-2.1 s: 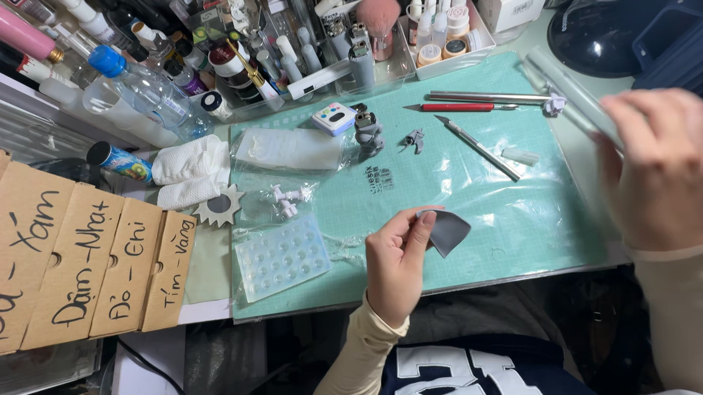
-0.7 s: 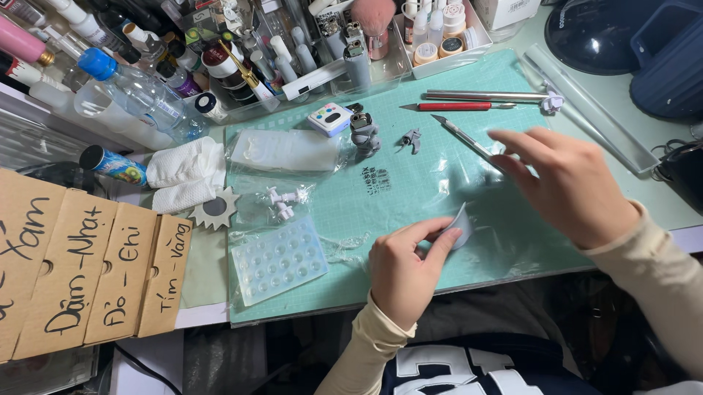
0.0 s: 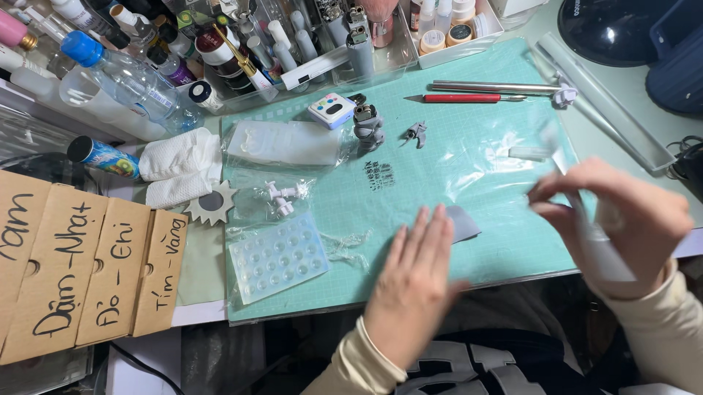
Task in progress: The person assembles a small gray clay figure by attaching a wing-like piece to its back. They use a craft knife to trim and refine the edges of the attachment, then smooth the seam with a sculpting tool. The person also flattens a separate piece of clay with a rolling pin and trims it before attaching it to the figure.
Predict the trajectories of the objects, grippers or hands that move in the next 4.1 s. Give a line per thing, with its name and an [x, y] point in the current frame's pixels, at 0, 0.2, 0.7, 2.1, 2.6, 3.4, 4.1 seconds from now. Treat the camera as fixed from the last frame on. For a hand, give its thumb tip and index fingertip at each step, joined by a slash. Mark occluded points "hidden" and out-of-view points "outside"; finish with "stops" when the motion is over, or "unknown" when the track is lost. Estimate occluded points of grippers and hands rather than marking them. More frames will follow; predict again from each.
silver craft knife: [580, 211] [538, 268] [498, 264] [498, 290] [522, 320] [513, 231] hidden
curved gray clay offcut: hidden hidden hidden [468, 223] [468, 223] [541, 225] [606, 226]
left hand: [468, 282]/[443, 219] [487, 315]/[445, 227] [493, 322]/[445, 230] [499, 335]/[440, 228] [497, 332]/[440, 228] [444, 242]/[446, 230] [450, 222]/[448, 198]
right hand: [530, 205]/[541, 172] [503, 247]/[506, 220] [484, 253]/[477, 234] [485, 283]/[479, 258] [506, 308]/[500, 286] [472, 247]/[486, 233] [638, 230]/[660, 236]

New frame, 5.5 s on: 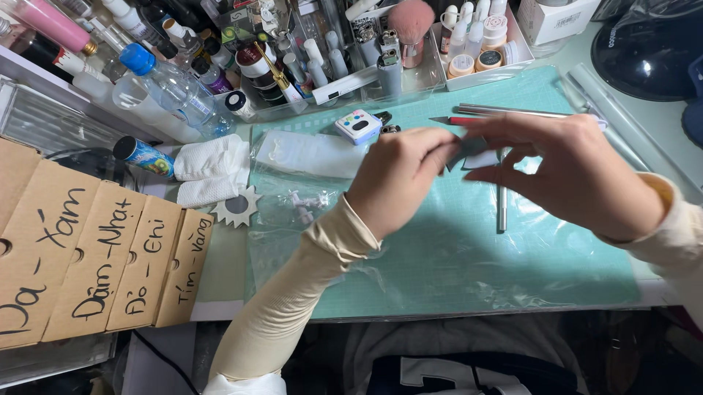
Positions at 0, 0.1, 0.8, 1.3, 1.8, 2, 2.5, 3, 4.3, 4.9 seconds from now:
flat gray clay sheet: [466, 150] [486, 151] [546, 93] [560, 79] [510, 150] [488, 203] [539, 156] [520, 210] [491, 233] [519, 233]
lighter covered in sculpted gray clay: hidden hidden [400, 147] [404, 138] [418, 136] [424, 151] [451, 202] [462, 197] [450, 174] [452, 179]
left hand: [457, 146]/[458, 137] [451, 145]/[448, 134] [414, 168]/[403, 108] [417, 158]/[398, 91] [443, 167]/[423, 119] [452, 194]/[393, 100] [469, 257]/[452, 144] [478, 257]/[449, 142] [445, 218]/[414, 133] [467, 223]/[425, 131]
right hand: [478, 177]/[470, 127] [492, 148]/[487, 129] [566, 77]/[542, 78] [585, 63]/[560, 68] [531, 140]/[520, 140] [510, 197]/[501, 193] [555, 150]/[541, 140] [534, 193]/[538, 159] [516, 226]/[510, 216] [529, 220]/[523, 213]

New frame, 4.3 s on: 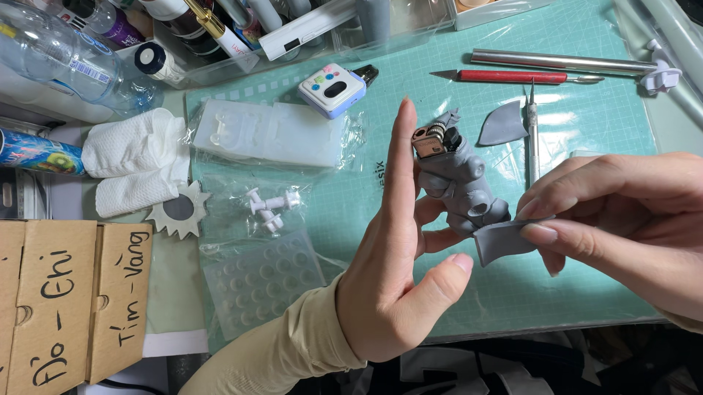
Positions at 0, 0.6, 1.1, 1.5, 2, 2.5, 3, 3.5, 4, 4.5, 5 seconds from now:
clear acrylic rolling pin: [679, 44] [679, 44] [679, 44] [679, 44] [679, 44] [679, 44] [679, 44] [679, 44] [698, 58] [528, 303] [520, 303]
flat gray clay sheet: [506, 239] [550, 247] [526, 238] [521, 241] [520, 243] [519, 236] [564, 217] [474, 258] [466, 266] stops
lighter covered in sculpted gray clay: [458, 182] [460, 193] [473, 215] [478, 215] [478, 217] [471, 214] [453, 178] [356, 117] [405, 157] [350, 150] [347, 155]
left hand: [453, 263]/[398, 113] [489, 274]/[416, 108] [533, 285]/[459, 137] [506, 267]/[471, 146] [497, 260]/[478, 149] [491, 253]/[469, 147] [459, 239]/[398, 102] [385, 168]/[286, 59] [389, 152]/[369, 70] [329, 155]/[300, 62] [310, 161]/[303, 79]
right hand: [544, 233]/[536, 220] [569, 234]/[559, 223] [551, 216]/[552, 211] [544, 227]/[544, 219] [541, 233]/[540, 225] [543, 237]/[534, 228] [588, 197]/[585, 188] [496, 243]/[471, 222] [701, 109]/outside [560, 312]/[533, 254] [455, 300]/[470, 164]

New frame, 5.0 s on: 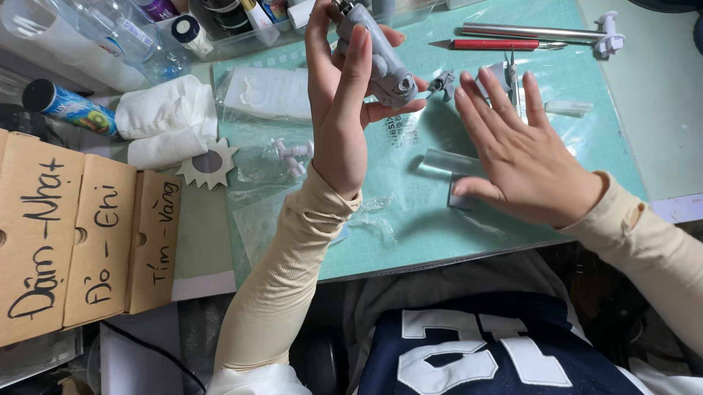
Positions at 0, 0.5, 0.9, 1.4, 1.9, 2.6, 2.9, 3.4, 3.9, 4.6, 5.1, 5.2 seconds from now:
clear acrylic rolling pin: [511, 181] [512, 213] [506, 229] [507, 200] [507, 192] [525, 169] [564, 72] [578, 50] [579, 55] [519, 104] [500, 88] [509, 79]
flat gray clay sheet: [461, 193] [461, 193] hidden hidden hidden [487, 166] [536, 67] [541, 54] [538, 58] [466, 119] [464, 110] [475, 103]
lighter covered in sculpted gray clay: [378, 57] [377, 63] [379, 58] [379, 58] [381, 61] [379, 58] [393, 73] [425, 90] [409, 88] stops
left hand: [357, 44]/[344, 1] [348, 43]/[348, 3] [346, 50]/outside [347, 50]/[349, 2] [351, 49]/outside [408, 64]/outside [430, 107]/outside [439, 116]/[405, 11] [436, 113]/[388, 8] [504, 141]/[472, 108] [443, 115]/[460, 109] [444, 114]/[463, 102]
right hand: [458, 199]/[467, 96] [448, 246]/[461, 128] [440, 296]/[450, 165] [456, 242]/[467, 118] [471, 221]/[476, 103] [518, 183]/[530, 152] [550, 107]/[581, 67] [553, 89]/[584, 49] [553, 93]/[584, 53] [496, 165]/[520, 115] [472, 166]/[501, 117] [476, 161]/[507, 113]

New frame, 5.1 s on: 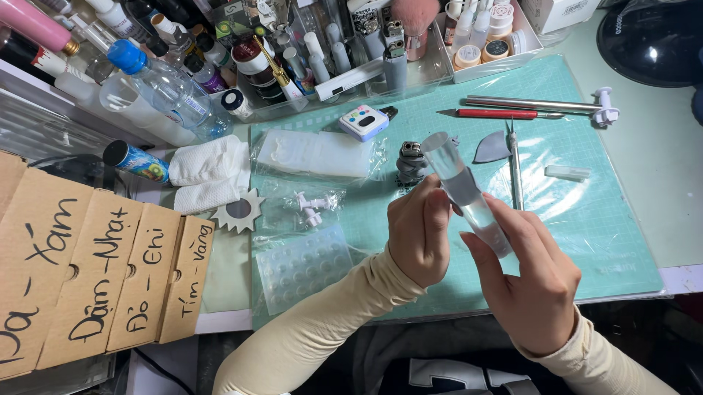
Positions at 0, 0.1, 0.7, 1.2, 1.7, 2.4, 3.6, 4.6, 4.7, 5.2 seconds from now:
clear acrylic rolling pin: [469, 196] [476, 191] [494, 183] [590, 211] [611, 157] hidden hidden hidden hidden hidden
flat gray clay sheet: [460, 187] [468, 182] [487, 179] [484, 185] [467, 175] [475, 112] [476, 90] [460, 160] [464, 156] [469, 154]
lighter covered in sculpted gray clay: [411, 163] [411, 163] [411, 163] [411, 163] [411, 163] [411, 163] [423, 115] [436, 124] stops
left hand: [440, 193]/[456, 186] [440, 194]/[458, 182] [466, 188]/[472, 179] [459, 187]/[471, 183] [446, 180]/[461, 176] [432, 186]/[399, 110] [422, 104]/[427, 96] [470, 177]/[435, 106] [468, 173]/[434, 106] [460, 165]/[430, 105]
right hand: [469, 235]/[491, 195] [472, 231]/[496, 193] [496, 225]/[551, 172] [620, 203]/[572, 157] [602, 175]/[622, 142] [497, 102]/[480, 96] [497, 79]/[486, 79] [482, 159]/[474, 152] stops

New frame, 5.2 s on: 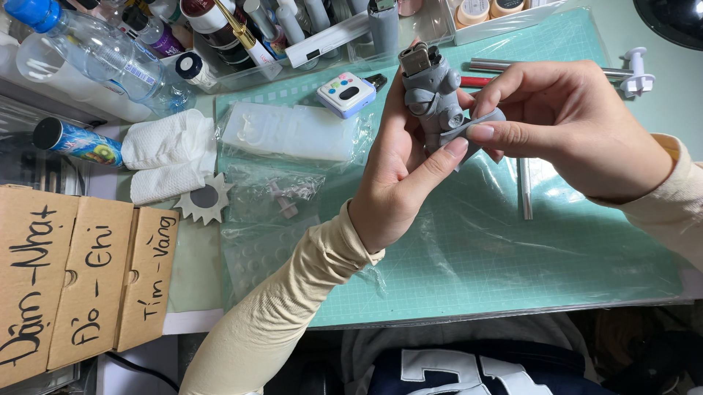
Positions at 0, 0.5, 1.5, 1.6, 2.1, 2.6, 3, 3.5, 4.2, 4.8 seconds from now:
flat gray clay sheet: [470, 133] [473, 130] [469, 140] [468, 143] [472, 144] [471, 144] [470, 148] [472, 149] [476, 145] [483, 151]
left hand: [458, 149]/[421, 67] [458, 151]/[424, 72] [446, 154]/[406, 67] [447, 152]/[405, 68] [445, 144]/[414, 67] [446, 144]/[415, 68] [443, 146]/[413, 68] [445, 147]/[416, 68] [448, 149]/[421, 66] [451, 152]/[426, 73]
right hand: [486, 134]/[481, 124] [488, 138]/[480, 127] [493, 132]/[492, 131] [491, 136]/[490, 135] [491, 137]/[487, 130] [492, 142]/[486, 129] [491, 148]/[490, 140] [494, 146]/[491, 137] [505, 132]/[498, 129] [508, 138]/[505, 128]

